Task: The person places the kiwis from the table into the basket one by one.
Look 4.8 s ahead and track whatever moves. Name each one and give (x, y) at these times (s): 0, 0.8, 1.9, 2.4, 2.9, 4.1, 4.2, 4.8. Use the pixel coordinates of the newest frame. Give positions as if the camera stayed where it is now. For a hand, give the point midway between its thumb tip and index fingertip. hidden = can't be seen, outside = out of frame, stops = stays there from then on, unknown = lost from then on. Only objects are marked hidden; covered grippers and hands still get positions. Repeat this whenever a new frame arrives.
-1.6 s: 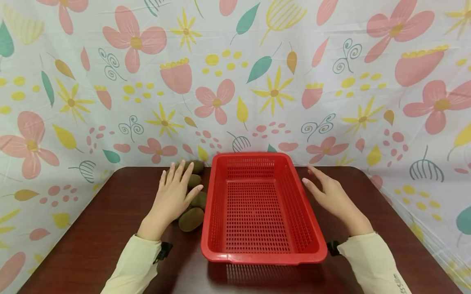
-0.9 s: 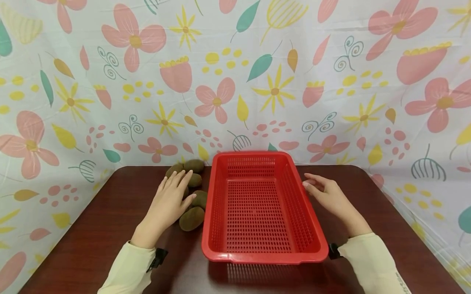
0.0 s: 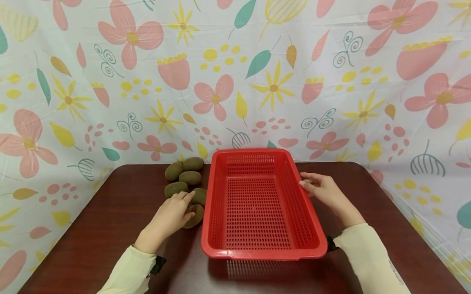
brown kiwi: (193, 216) (194, 214) (193, 209) (185, 189) (191, 167) (246, 156) (252, 159) (266, 180)
left hand: (202, 203) (204, 214) (199, 211) (191, 189) (198, 167) (257, 156) (261, 160) (274, 178)

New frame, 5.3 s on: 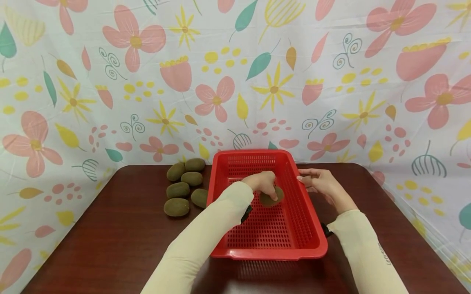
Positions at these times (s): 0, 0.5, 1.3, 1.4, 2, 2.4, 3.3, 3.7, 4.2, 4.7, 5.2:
brown kiwi: (272, 196) (274, 205) (278, 207) stops
brown kiwi: (200, 198) (200, 198) (200, 198) (200, 198) (200, 198) (200, 198) (200, 198) (200, 199) (200, 199) (198, 196) (193, 190)
left hand: (281, 192) (284, 200) (289, 201) (289, 199) (264, 173) (231, 160) (213, 194) (212, 197) (213, 199) (210, 195) (205, 187)

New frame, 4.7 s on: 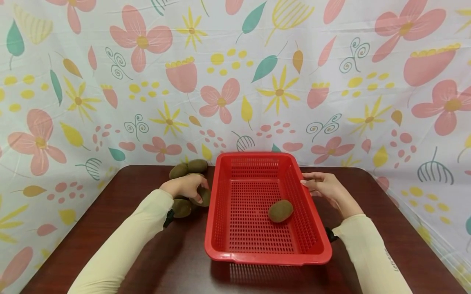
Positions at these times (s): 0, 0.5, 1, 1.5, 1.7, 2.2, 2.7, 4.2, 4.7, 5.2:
brown kiwi: (201, 198) (196, 192) (197, 176) (213, 163) (223, 159) (247, 158) (267, 171) (275, 189) stops
left hand: (212, 197) (207, 188) (207, 174) (220, 163) (232, 159) (255, 160) (275, 173) (281, 184) (272, 167) (238, 163)

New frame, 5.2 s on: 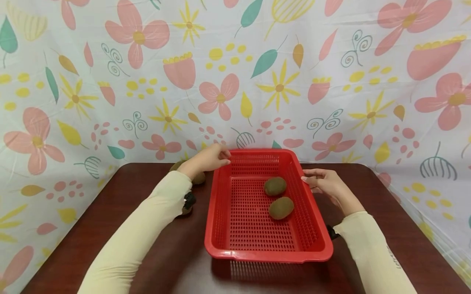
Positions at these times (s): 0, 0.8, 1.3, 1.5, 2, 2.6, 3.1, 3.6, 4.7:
brown kiwi: (184, 210) (184, 210) (184, 210) (181, 206) (182, 205) (183, 203) (185, 191) (192, 177) (237, 152)
left hand: (238, 161) (199, 184) (191, 201) (190, 204) (189, 207) (188, 204) (192, 192) (199, 177) (246, 153)

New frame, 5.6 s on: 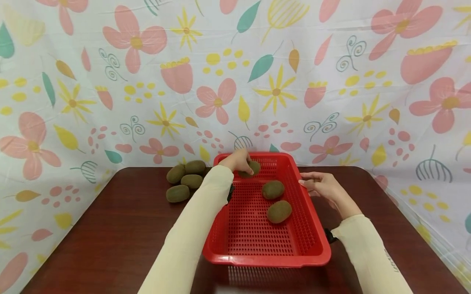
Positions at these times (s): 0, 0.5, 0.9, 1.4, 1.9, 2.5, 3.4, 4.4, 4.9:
brown kiwi: (249, 168) (247, 181) (247, 182) (247, 182) (251, 190) stops
left hand: (260, 168) (256, 181) (257, 181) (254, 177) (247, 161) (218, 158) (188, 183) (190, 194) (190, 195)

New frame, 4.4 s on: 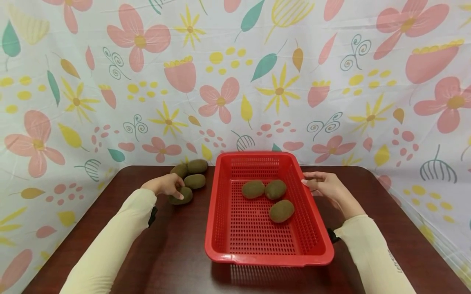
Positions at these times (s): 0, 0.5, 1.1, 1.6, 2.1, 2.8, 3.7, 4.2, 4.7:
brown kiwi: (181, 195) (181, 196) (182, 190) (186, 178) (205, 165) (248, 165) (259, 197) (258, 205) (258, 206)
left hand: (192, 193) (193, 194) (192, 187) (197, 175) (216, 164) (258, 165) (269, 190) (271, 201) (267, 198)

